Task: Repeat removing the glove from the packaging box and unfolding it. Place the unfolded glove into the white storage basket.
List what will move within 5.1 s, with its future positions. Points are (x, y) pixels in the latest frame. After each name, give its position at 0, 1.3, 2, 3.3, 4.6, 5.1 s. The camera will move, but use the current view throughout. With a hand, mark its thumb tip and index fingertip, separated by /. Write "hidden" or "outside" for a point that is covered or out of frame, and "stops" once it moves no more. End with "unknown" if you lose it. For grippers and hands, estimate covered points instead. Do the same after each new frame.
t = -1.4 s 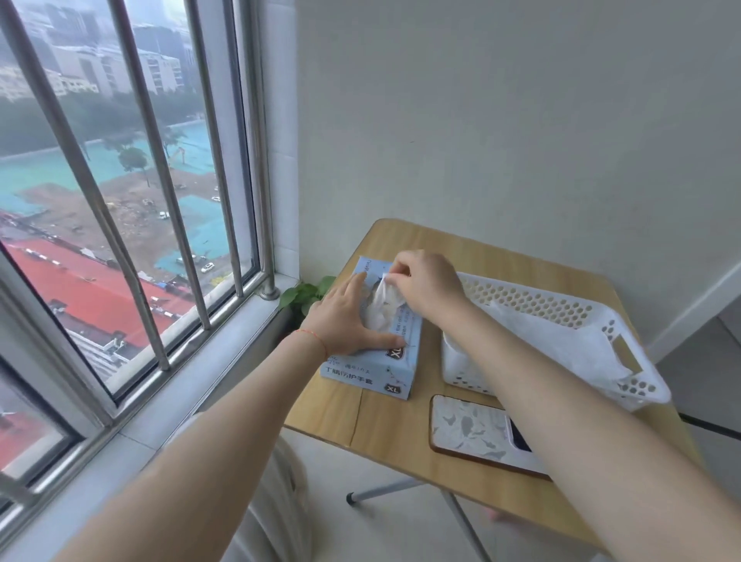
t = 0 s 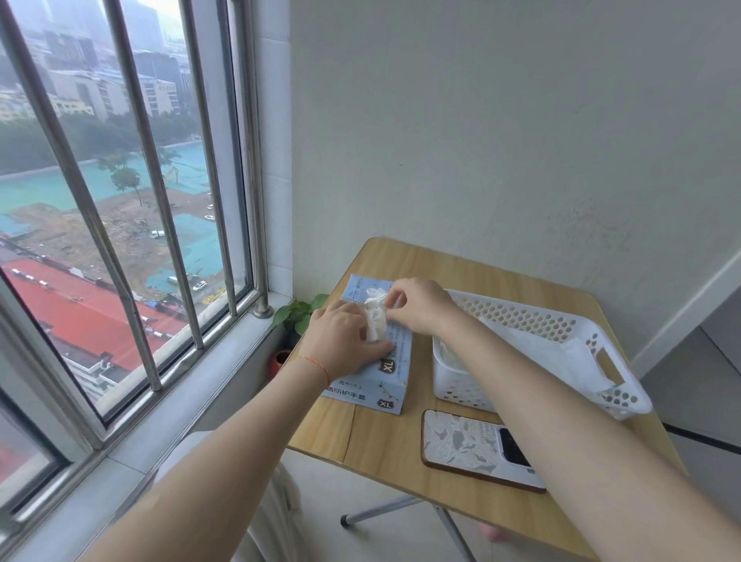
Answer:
white disposable glove: (375, 315) (395, 320) (410, 303) (588, 383) (557, 349) (588, 364)
left hand: (390, 340)/(360, 343) (347, 300)/(362, 270) (386, 327)/(374, 310) (470, 253)/(471, 267) (490, 306)/(470, 311) (532, 380)/(518, 337)
right hand: (388, 314)/(386, 305) (423, 247)/(423, 258) (420, 259)/(416, 270) (473, 277)/(479, 293) (568, 314)/(575, 326) (595, 349)/(582, 315)

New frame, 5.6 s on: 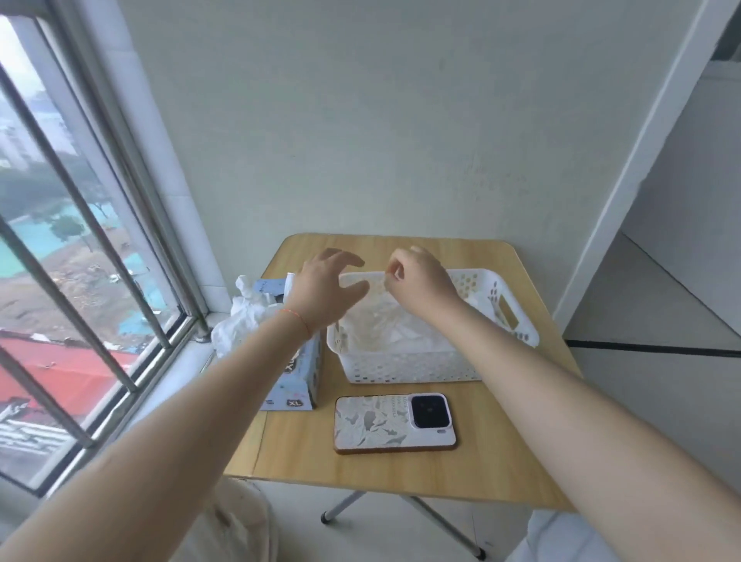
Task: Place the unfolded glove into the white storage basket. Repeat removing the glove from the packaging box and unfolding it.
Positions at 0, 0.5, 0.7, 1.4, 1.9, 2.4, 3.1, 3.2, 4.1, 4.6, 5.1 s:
white disposable glove: (245, 319) (300, 310) (304, 289) (306, 285) (363, 298) (345, 315) (448, 319) (447, 322) (364, 327) stops
white disposable glove: hidden hidden hidden hidden hidden hidden (283, 316) (283, 316) (292, 304) (276, 283) (273, 310)
left hand: (366, 281)/(363, 263) (289, 323)/(272, 288) (291, 322)/(277, 291) (293, 251)/(286, 249) (346, 284)/(357, 294) (324, 287)/(322, 295) (451, 319)/(442, 300) (444, 337)/(431, 304) (292, 316)/(280, 291) (288, 279)/(269, 267) (273, 269)/(272, 276)
right hand: (394, 272)/(392, 274) (305, 274)/(308, 281) (301, 239)/(299, 241) (323, 197)/(326, 200) (380, 207)/(372, 202) (412, 283)/(402, 281) (491, 294)/(483, 271) (496, 299)/(482, 277) (321, 270)/(332, 270) (309, 236)/(313, 241) (287, 280)/(291, 252)

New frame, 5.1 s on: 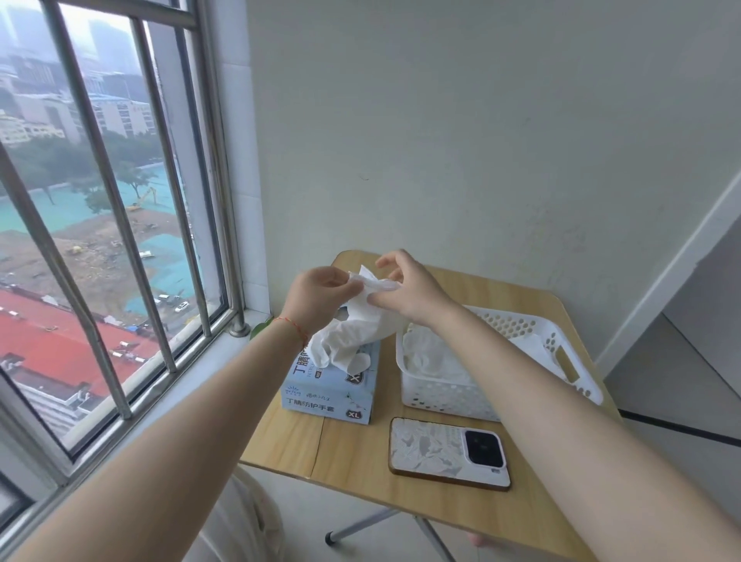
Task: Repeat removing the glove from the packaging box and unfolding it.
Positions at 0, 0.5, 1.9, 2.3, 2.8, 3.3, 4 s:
white disposable glove: (357, 322) (368, 303) (505, 358) stops
white disposable glove: hidden hidden (357, 325) (357, 325) (355, 323) (356, 313) (403, 340)
left hand: (357, 283)/(355, 290) (358, 289)/(351, 302) (510, 379)/(490, 340) (502, 363)/(483, 325) (338, 297)/(344, 301) (350, 277)/(351, 286) (415, 269)/(408, 278)
right hand: (369, 296)/(375, 270) (414, 241)/(410, 248) (556, 343)/(545, 317) (542, 332)/(533, 314) (371, 297)/(381, 305) (375, 290)/(381, 288) (398, 257)/(396, 272)

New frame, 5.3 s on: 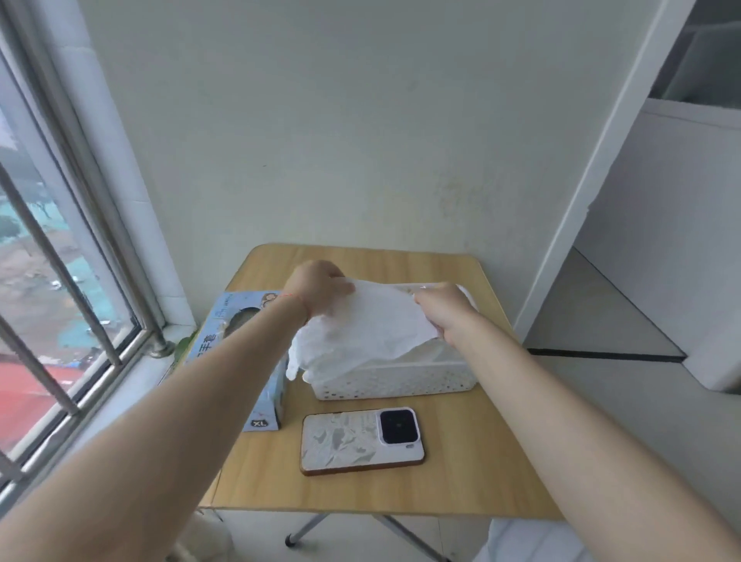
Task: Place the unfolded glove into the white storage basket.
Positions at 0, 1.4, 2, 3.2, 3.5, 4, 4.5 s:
white disposable glove: (361, 328) (255, 383) stops
white disposable glove: hidden hidden (152, 335) (167, 305) (184, 316) (223, 402) (248, 367)
left hand: (345, 285)/(346, 290) (256, 334)/(231, 299) (264, 379)/(221, 302) (201, 283)/(210, 252) (230, 275)/(236, 281) (284, 272)/(283, 280) (276, 327)/(273, 334)
right hand: (421, 296)/(417, 296) (263, 314)/(264, 325) (239, 252)/(245, 259) (208, 321)/(236, 260) (263, 260)/(253, 265) (279, 226)/(307, 237) (301, 255)/(312, 265)

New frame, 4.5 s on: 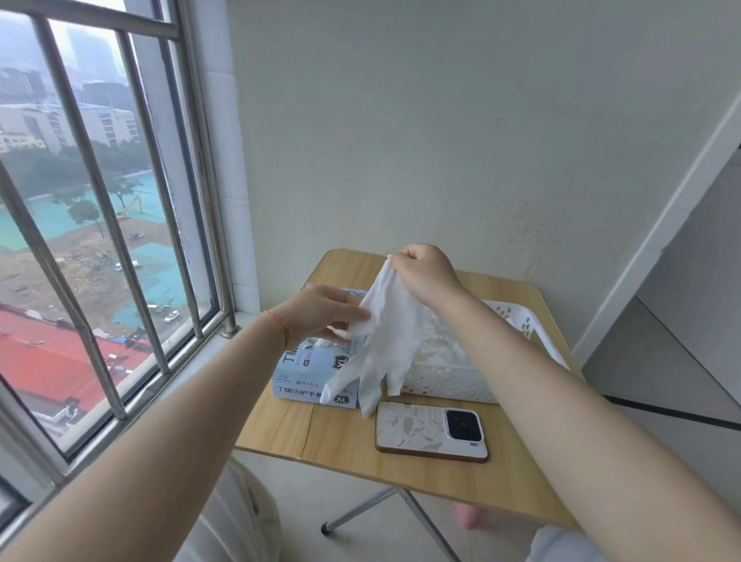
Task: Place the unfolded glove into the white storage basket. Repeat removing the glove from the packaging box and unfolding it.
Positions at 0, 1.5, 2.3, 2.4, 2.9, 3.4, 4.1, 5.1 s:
white disposable glove: (386, 333) (483, 337) (498, 344) (501, 339) (465, 336) stops
white disposable glove: (328, 332) (328, 332) (328, 332) (328, 332) (328, 331) (330, 289) (343, 285) (393, 358)
left hand: (368, 316)/(363, 323) (424, 333)/(438, 313) (460, 367)/(453, 327) (473, 352)/(459, 318) (310, 304)/(317, 286) (338, 345)/(317, 296) (346, 264)/(348, 272) (400, 309)/(403, 313)
right hand: (397, 258)/(409, 267) (521, 322)/(517, 314) (532, 338)/(517, 324) (527, 330)/(518, 320) (319, 315)/(333, 315) (351, 245)/(349, 253) (398, 253)/(384, 258) (410, 276)/(429, 300)

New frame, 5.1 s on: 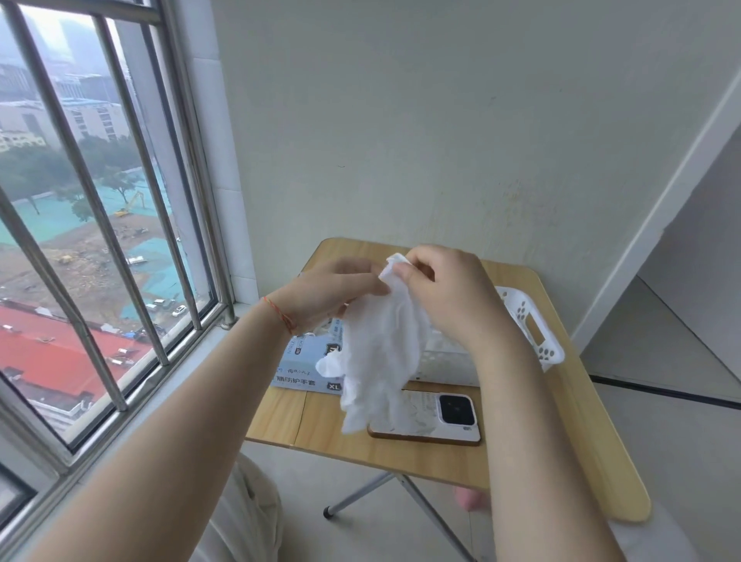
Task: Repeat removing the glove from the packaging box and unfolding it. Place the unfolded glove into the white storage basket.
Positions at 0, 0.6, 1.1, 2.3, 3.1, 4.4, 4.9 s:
white disposable glove: (380, 344) (401, 363) (374, 345) (472, 322) stops
left hand: (387, 294)/(390, 298) (400, 324)/(399, 326) (362, 315)/(353, 329) (454, 335)/(443, 301) (334, 293)/(331, 276) (341, 341)/(296, 271) (308, 315)/(302, 326)
right hand: (396, 260)/(416, 285) (425, 282)/(424, 290) (424, 265)/(429, 291) (514, 298)/(509, 300) (368, 277)/(368, 284) (356, 223)/(357, 227) (379, 234)/(376, 229)

